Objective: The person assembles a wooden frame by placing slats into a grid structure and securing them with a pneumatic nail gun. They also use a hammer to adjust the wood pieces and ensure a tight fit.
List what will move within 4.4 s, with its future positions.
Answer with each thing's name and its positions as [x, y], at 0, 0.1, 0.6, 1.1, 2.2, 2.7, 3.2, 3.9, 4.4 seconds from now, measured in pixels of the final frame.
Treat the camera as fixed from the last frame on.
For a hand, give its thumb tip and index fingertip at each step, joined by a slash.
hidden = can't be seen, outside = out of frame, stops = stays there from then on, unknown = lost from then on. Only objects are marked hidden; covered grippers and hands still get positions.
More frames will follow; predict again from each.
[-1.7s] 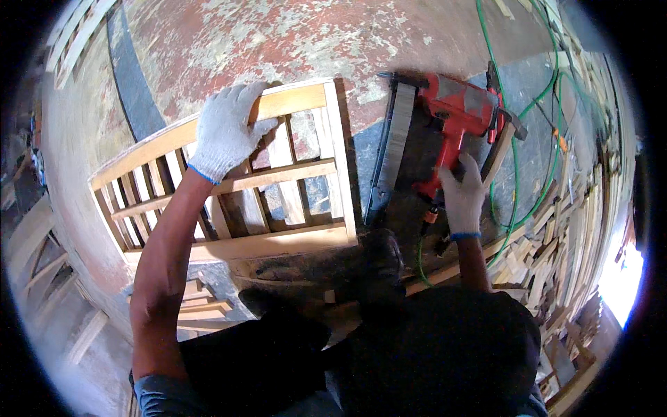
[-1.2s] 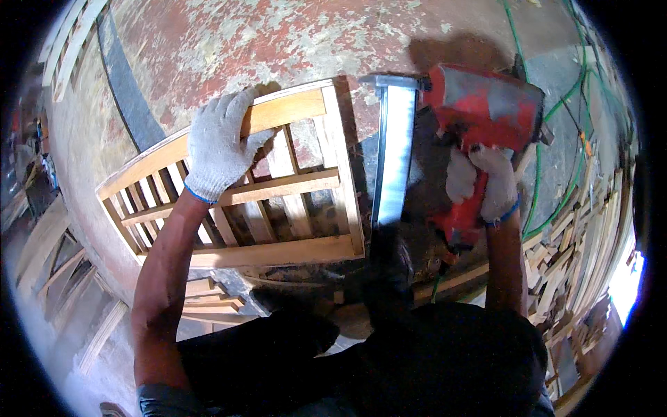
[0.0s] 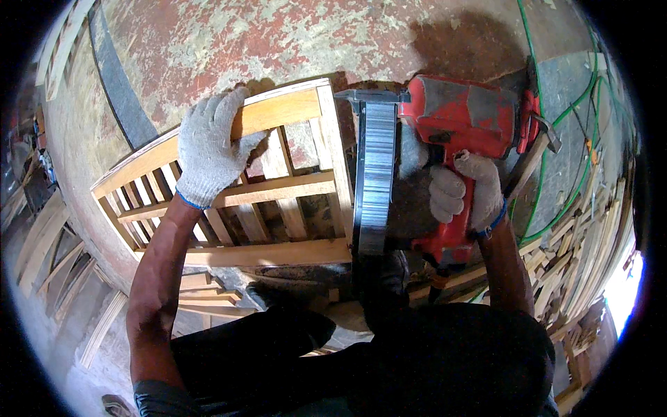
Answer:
slatted wooden frame: [221, 197] [221, 197] [219, 198] [217, 199] [195, 200] [157, 125] [172, 144] [174, 153] [178, 159]
red pneumatic nail gun: [438, 151] [438, 152] [438, 153] [437, 155] [441, 146] [441, 146] [441, 146] [373, 204] [351, 215]
left hand: [262, 134]/[241, 88] [262, 134]/[240, 89] [260, 134]/[243, 88] [258, 133]/[243, 88] [156, 154]/[166, 147] [186, 48]/[189, 56] [241, 102]/[187, 91] [235, 108]/[201, 98] [232, 106]/[205, 95]
right hand: [467, 145]/[451, 168] [464, 151]/[440, 159] [469, 148]/[439, 153] [468, 148]/[439, 157] [313, 95]/[308, 73] [294, 212]/[302, 197] [457, 150]/[476, 130] [413, 183]/[417, 204] [379, 196]/[387, 214]

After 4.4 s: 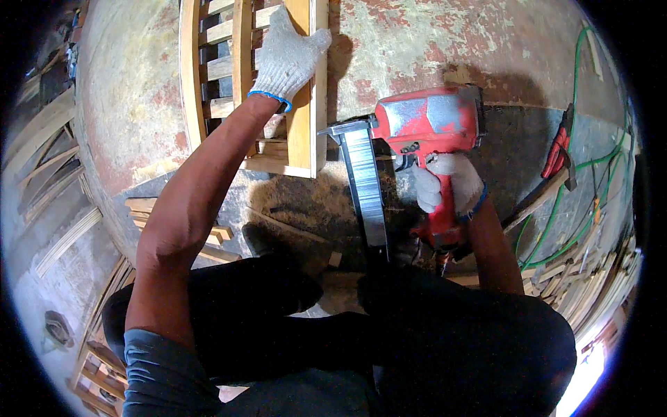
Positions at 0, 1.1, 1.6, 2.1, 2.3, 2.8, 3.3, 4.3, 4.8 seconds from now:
slatted wooden frame: [243, 57] [242, 29] [215, 17] [208, 52] [211, 55] [202, 50] [220, 62] [213, 67] [210, 72]
red pneumatic nail gun: [417, 158] [451, 139] [461, 137] [457, 139] [457, 139] [453, 137] [455, 141] [439, 138] [439, 138]
left hand: [325, 31]/[298, 13] [333, 32]/[295, 18] [299, 30]/[264, 21] [194, 169]/[187, 142] [204, 122]/[202, 102] [318, 28]/[301, 26] [334, 65]/[316, 54] [347, 73]/[319, 34] [335, 68]/[308, 41]
right hand: [434, 159]/[434, 180] [468, 140]/[469, 165] [482, 141]/[467, 144] [478, 140]/[452, 134] [479, 142]/[455, 135] [478, 141]/[449, 135] [474, 143]/[453, 136] [386, 35]/[384, 36] [493, 157]/[508, 152]

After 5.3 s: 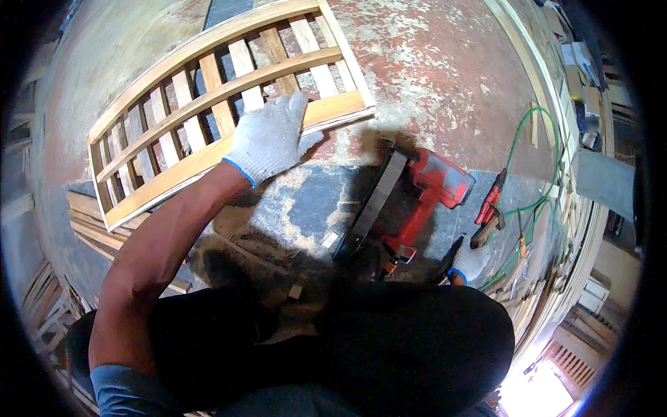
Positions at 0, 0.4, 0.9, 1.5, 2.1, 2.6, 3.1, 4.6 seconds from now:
slatted wooden frame: [206, 102] [204, 103] [210, 101] [206, 100] [212, 100] [212, 98] [211, 99] [256, 95]
red pneumatic nail gun: [415, 198] [415, 198] [415, 198] [415, 198] [415, 198] [415, 198] [415, 198] [444, 163]
claw hammer with wooden handle: [479, 239] [500, 234] [429, 128] [428, 122] [417, 80] [425, 85] [424, 86] [473, 179]
left hand: [319, 135]/[297, 102] [320, 136]/[297, 108] [324, 135]/[300, 106] [321, 135]/[296, 109] [324, 134]/[299, 108] [319, 134]/[298, 106] [315, 136]/[292, 113] [302, 173]/[293, 133]
right hand: [468, 237]/[481, 244] [485, 240]/[493, 241] [433, 146]/[447, 144] [434, 148]/[454, 145] [438, 116]/[449, 108] [436, 125]/[445, 134] [436, 121]/[453, 135] [460, 177]/[455, 194]

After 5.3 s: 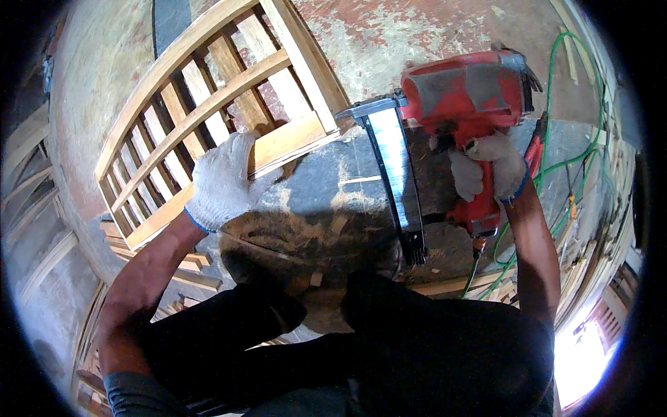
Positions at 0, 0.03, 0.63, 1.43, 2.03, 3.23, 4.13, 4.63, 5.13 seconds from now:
slatted wooden frame: [196, 117] [196, 117] [202, 108] [190, 90] [173, 113] [183, 105] [173, 107] [171, 106] [173, 101]
red pneumatic nail gun: [446, 136] [446, 136] [442, 178] [389, 162] [388, 169] [356, 179] [358, 189] [357, 183] [366, 188]
left hand: [275, 174]/[252, 135] [275, 173]/[252, 134] [284, 147]/[255, 113] [290, 101]/[255, 80] [276, 113]/[240, 67] [212, 180]/[190, 162] [231, 163]/[199, 148] [229, 162]/[199, 134] [233, 173]/[200, 154]
right hand: [474, 141]/[471, 163] [474, 141]/[471, 164] [466, 195]/[439, 173] [424, 168]/[408, 198] [419, 168]/[411, 198] [390, 181]/[349, 171] [388, 188]/[376, 216] [392, 179]/[366, 196] [404, 185]/[390, 214]

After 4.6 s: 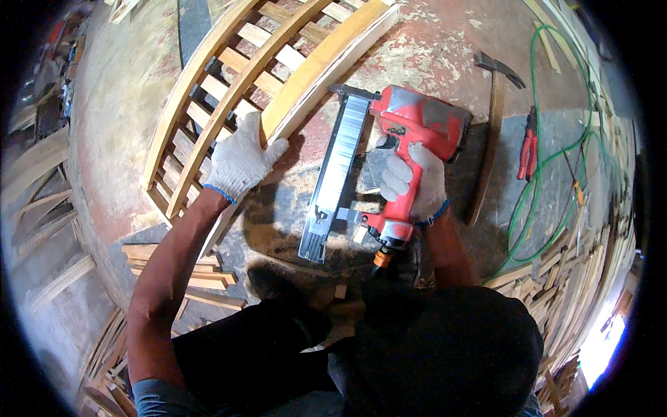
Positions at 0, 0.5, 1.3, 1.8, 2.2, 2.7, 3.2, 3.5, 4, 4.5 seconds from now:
slatted wooden frame: [236, 94] [240, 87] [235, 77] [229, 102] [227, 100] [243, 90] [261, 74] [256, 79] stops
red pneumatic nail gun: [394, 151] [402, 150] [408, 140] [381, 182] [381, 182] [387, 168] [394, 160] stops
claw hammer with wooden handle: [494, 127] [494, 127] [494, 127] [494, 127] [494, 127] [494, 127] [497, 130] [496, 121] [398, 83] [429, 66]
left hand: [282, 145]/[255, 123] [287, 152]/[256, 137] [292, 149]/[259, 138] [264, 208]/[236, 179] [264, 204]/[235, 184] [267, 191]/[241, 174] [285, 179]/[259, 163] [286, 174]/[265, 161] stops
right hand: [421, 144]/[402, 162] [430, 143]/[424, 172] [442, 137]/[409, 140] [399, 174]/[408, 206] [396, 172]/[389, 196] [393, 166]/[380, 178] [488, 156]/[497, 156] [482, 121]/[480, 131] [426, 108]/[434, 102] [433, 107]/[441, 99]

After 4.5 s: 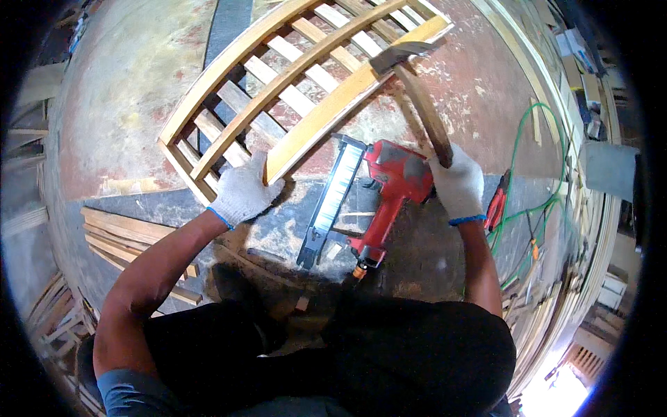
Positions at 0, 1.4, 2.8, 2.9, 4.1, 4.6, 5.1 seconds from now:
slatted wooden frame: [277, 87] [304, 48] [286, 64] [284, 65] [268, 81] [294, 56] [215, 119]
red pneumatic nail gun: [379, 192] [383, 176] [369, 175] [366, 172] [354, 189] [398, 194] [410, 199]
claw hammer with wooden handle: [427, 117] [463, 174] stops
left hand: [279, 183]/[259, 164] [281, 153]/[258, 135] [269, 165]/[249, 146] [266, 168]/[246, 152] [254, 143]/[249, 132] [318, 112]/[296, 95] [133, 188]/[133, 171]
right hand: [424, 151]/[431, 146] [391, 174]/[385, 180] [387, 164]/[370, 169] [384, 164]/[373, 174] [372, 182]/[355, 190] [413, 193]/[403, 202] [424, 196]/[415, 205]

